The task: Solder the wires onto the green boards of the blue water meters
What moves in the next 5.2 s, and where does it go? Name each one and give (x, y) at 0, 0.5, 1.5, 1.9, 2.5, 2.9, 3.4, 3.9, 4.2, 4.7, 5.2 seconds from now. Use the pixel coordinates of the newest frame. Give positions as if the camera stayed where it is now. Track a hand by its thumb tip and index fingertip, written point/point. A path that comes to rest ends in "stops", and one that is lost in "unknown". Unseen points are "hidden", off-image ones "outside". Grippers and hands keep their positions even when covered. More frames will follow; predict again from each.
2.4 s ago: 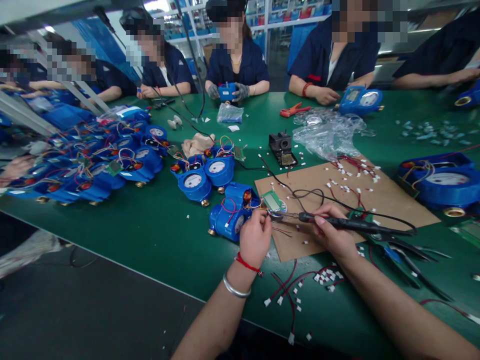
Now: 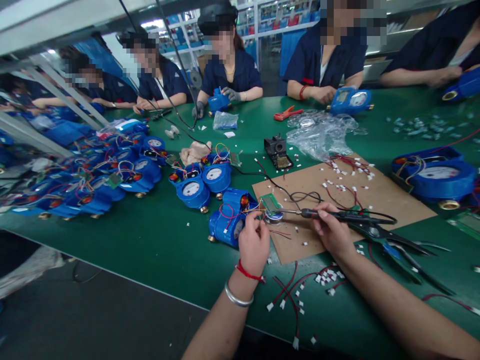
black soldering iron: (330, 215) (328, 217) (327, 217) (326, 218) (329, 216) (341, 205) (317, 152) (291, 149) stops
short thin wire piece: hidden hidden (261, 210) (261, 210) (261, 210) (263, 214) hidden hidden hidden hidden (300, 244)
left hand: (261, 223)/(261, 214) (297, 249)/(301, 248) (261, 222)/(263, 209) (261, 221)/(262, 210) (261, 222)/(263, 210) (262, 227)/(268, 215) (268, 236)/(279, 226) (263, 240)/(272, 228) (232, 232)/(227, 228) (256, 281)/(260, 287) (289, 266)/(299, 246)
right hand: (320, 212)/(318, 212) (315, 214)/(313, 215) (315, 214)/(313, 214) (313, 215)/(312, 215) (316, 213)/(314, 212) (330, 200)/(328, 203) (296, 148)/(299, 149) (275, 168)/(277, 163) (313, 211)/(305, 206) (341, 264)/(325, 255) (388, 260)/(398, 233)

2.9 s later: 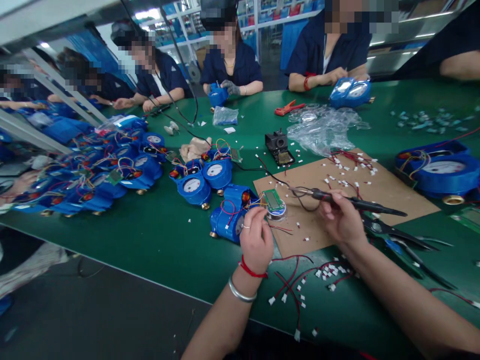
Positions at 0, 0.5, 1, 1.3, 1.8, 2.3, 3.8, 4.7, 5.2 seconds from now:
black soldering iron: (343, 201) (319, 147) (292, 144) stops
green and black wire stripper: (383, 231) (383, 231) (383, 231) (383, 231) (383, 231) (379, 233) (318, 251) (337, 237) (338, 269)
short thin wire piece: (265, 210) hidden hidden hidden hidden (303, 240) (305, 257) (301, 249) (302, 247)
left hand: (264, 223)/(270, 211) (270, 232)/(282, 222) (265, 236)/(274, 224) (234, 228)/(228, 224) (258, 277)/(262, 282) (292, 261)/(301, 241) (301, 257)/(280, 222) (296, 260)/(301, 257) (291, 259)/(298, 253)
right hand: (333, 196)/(331, 198) (298, 143)/(301, 144) (277, 164)/(278, 159) (315, 206)/(307, 202) (343, 259)/(327, 250) (390, 255)/(401, 228) (313, 268)/(310, 266) (322, 263)/(311, 251) (350, 303)/(327, 298)

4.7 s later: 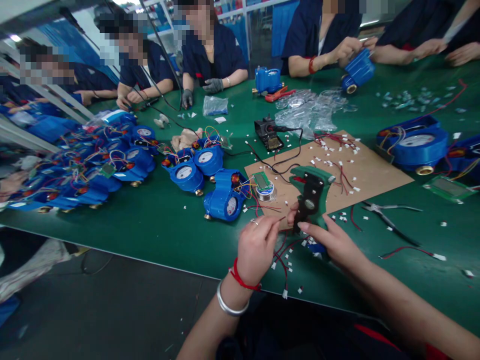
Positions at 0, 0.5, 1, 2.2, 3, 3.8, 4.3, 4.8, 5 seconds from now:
green and black wire stripper: (312, 202) (313, 229) (311, 229) (350, 200) stops
short thin wire piece: (283, 217) (284, 216) (282, 217) (266, 216) (261, 217) (262, 214) (262, 212) (268, 213) (267, 211)
left hand: (278, 226)/(283, 224) (274, 226)/(281, 221) (272, 227)/(280, 220) (267, 221)/(268, 215) (262, 220)/(263, 216) (262, 216)/(263, 216) (261, 217)/(264, 213) (268, 213)/(270, 214) (267, 212)/(268, 213)
right hand: (300, 225)/(292, 218) (321, 254)/(305, 254) (317, 254)/(307, 257) (347, 214)/(358, 200) (286, 197)/(282, 194) (284, 200)/(284, 203) (289, 209)/(289, 211) (290, 198)/(288, 202) (282, 210)/(281, 205)

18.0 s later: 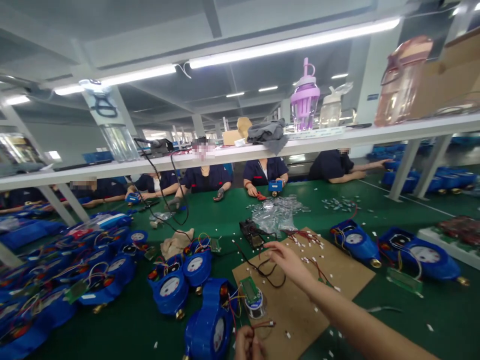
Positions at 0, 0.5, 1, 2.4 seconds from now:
black soldering iron: (263, 232) (263, 232) (258, 231) (315, 316)
right hand: (269, 254)/(265, 247) (261, 248)/(259, 244) (253, 232)/(252, 233) (300, 320)/(299, 317)

